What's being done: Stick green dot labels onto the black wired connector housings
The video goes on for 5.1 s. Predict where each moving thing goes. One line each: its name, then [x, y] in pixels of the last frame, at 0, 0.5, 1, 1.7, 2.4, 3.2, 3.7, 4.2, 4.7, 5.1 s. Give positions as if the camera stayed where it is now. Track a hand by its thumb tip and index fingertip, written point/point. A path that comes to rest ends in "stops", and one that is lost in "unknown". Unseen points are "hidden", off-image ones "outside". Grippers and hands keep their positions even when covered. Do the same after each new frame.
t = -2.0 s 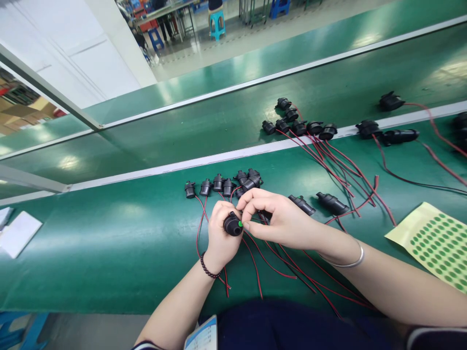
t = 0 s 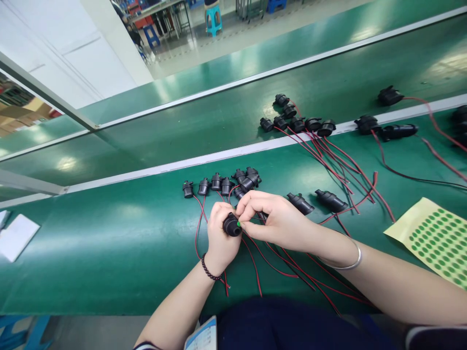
black wired connector housing: [232, 226] [230, 224] [231, 226] [231, 222] [214, 202] [215, 210] hidden hidden hidden hidden
left hand: [239, 216]/[237, 221] [238, 216]/[235, 220] [236, 215]/[236, 220] [257, 224]/[243, 220] [217, 205]/[212, 200] [228, 203]/[220, 197] [250, 218]/[241, 210] [259, 221]/[253, 214] [254, 218]/[252, 210] [225, 215]/[224, 212]
right hand: [244, 220]/[245, 228] [241, 220]/[244, 228] [242, 221]/[246, 229] [239, 216]/[243, 220] [261, 194]/[268, 199] [428, 241]/[397, 228] [411, 241]/[397, 237] [416, 238]/[409, 245] [345, 148]/[348, 132] [329, 116]/[342, 104]

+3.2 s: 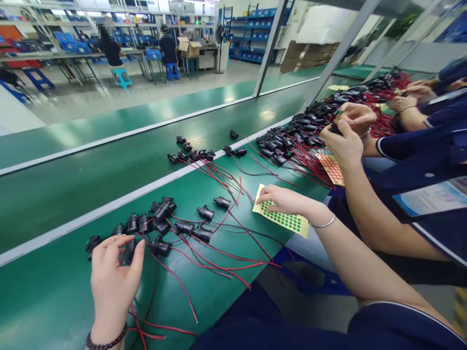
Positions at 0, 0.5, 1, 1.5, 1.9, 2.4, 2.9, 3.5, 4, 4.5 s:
black wired connector housing: [210, 156] [210, 156] [210, 156] [210, 156] [210, 153] [124, 238] [109, 253] [111, 255] [113, 255] [124, 252]
green dot label: hidden hidden hidden hidden hidden hidden hidden [137, 232] [136, 236] [132, 243]
left hand: [141, 239]/[134, 236] [163, 243]/[155, 240] [172, 242]/[167, 238] [164, 241]/[163, 235] [136, 253]/[137, 250] [112, 227]/[133, 222] [128, 238]/[113, 241] [131, 236]/[118, 243] [132, 238]/[119, 244] [140, 241]/[121, 242]
right hand: [268, 207]/[258, 206] [263, 211]/[260, 211] [263, 208]/[264, 213] [223, 167]/[222, 157] [207, 149]/[212, 142] [147, 233]/[123, 227] [132, 225]/[137, 223] [135, 231]/[137, 230] [137, 233]/[144, 236] [131, 240]/[143, 243]

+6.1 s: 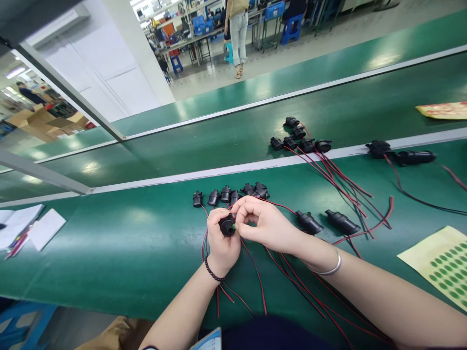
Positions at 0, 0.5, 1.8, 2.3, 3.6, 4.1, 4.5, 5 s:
left hand: [235, 222]/[229, 214] [236, 225]/[229, 216] [239, 227]/[231, 219] [238, 227]/[231, 220] [243, 223]/[232, 217] stops
right hand: [238, 226]/[240, 228] [237, 230]/[240, 219] [240, 233]/[241, 223] [238, 233]/[241, 224] [234, 222]/[242, 226] [233, 218]/[239, 223] stops

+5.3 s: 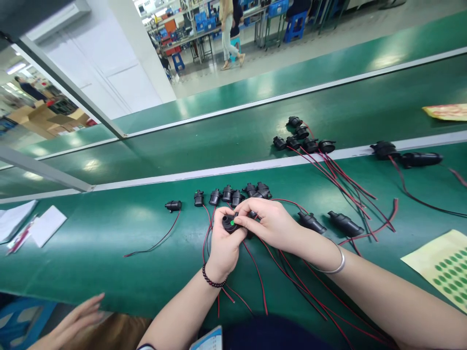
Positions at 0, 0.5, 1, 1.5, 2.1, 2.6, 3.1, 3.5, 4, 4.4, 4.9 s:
black wired connector housing: [231, 223] [231, 220] [220, 214] stops
yellow sheet of green dot labels: [444, 268] [444, 268] [444, 268] [444, 268] outside [449, 305] outside outside outside outside outside
left hand: [249, 225]/[231, 215] [247, 223]/[232, 213] [226, 212]/[218, 203] [230, 218]/[218, 208] [232, 215]/[220, 203] [409, 259]/[394, 211] [418, 245]/[426, 226] [411, 242]/[416, 228] [409, 238]/[418, 244] [419, 249]/[427, 251] [420, 245]/[419, 252]
right hand: [236, 214]/[241, 220] [235, 212]/[241, 218] [313, 189]/[311, 191] outside/[442, 243] [429, 262]/[424, 259] [419, 247]/[411, 230] outside/[466, 229] outside outside outside outside

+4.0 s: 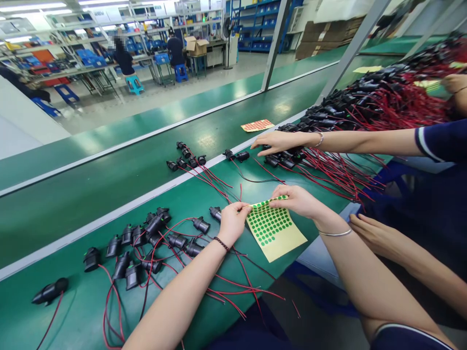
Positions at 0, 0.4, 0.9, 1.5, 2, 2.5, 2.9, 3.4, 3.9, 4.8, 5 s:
yellow sheet of green dot labels: [274, 227] [274, 229] [275, 231] [283, 233] [281, 229] [281, 233] [281, 232] [281, 235] [283, 234] [274, 223] [274, 223]
green dot label: hidden hidden hidden hidden hidden hidden hidden hidden [257, 202] [230, 212] [227, 209]
left hand: [248, 206]/[252, 208] [253, 210]/[257, 210] [252, 208]/[254, 212] [253, 210]/[256, 215] [251, 210]/[257, 212] [251, 212]/[256, 212] [250, 210]/[257, 213] [252, 213]/[260, 216] [256, 215]/[254, 202] [171, 172]/[170, 163] [177, 167]/[175, 158]
right hand: [266, 203]/[272, 204] [265, 205]/[269, 206] [268, 202]/[275, 203] [269, 199]/[285, 205] [273, 196]/[274, 195] [260, 202]/[258, 203] [260, 200]/[260, 204] [262, 205]/[245, 195] [262, 192]/[258, 177] [232, 200]/[233, 187] [234, 195]/[233, 186]

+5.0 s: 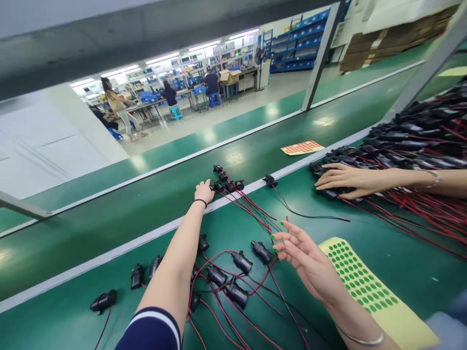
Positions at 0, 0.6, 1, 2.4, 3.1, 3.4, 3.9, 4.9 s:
black wired connector housing: [212, 188] [173, 207] [90, 308] [119, 277] [123, 282] [127, 281] [137, 271] [150, 269]
green dot label: [274, 251] [263, 252] hidden hidden hidden hidden [168, 252] [161, 264]
green dot label: [272, 236] [263, 235] [165, 221] [167, 227] [166, 229] [165, 232] [168, 225] [164, 232]
green dot label: [282, 223] [269, 223] hidden hidden [173, 207] [172, 207] [175, 208] hidden
left hand: [213, 191]/[211, 181] [184, 202]/[176, 192] [144, 270]/[120, 256] [160, 254]/[148, 248] [164, 255]/[149, 250] [167, 255]/[153, 248] [170, 250]/[159, 242] [172, 253]/[167, 254]
right hand: [285, 237]/[280, 222] [265, 247]/[268, 220] [166, 257]/[174, 200] [170, 251]/[172, 207] [164, 251]/[176, 205] [164, 253]/[174, 206] [166, 249]/[180, 203] [162, 261]/[172, 212]

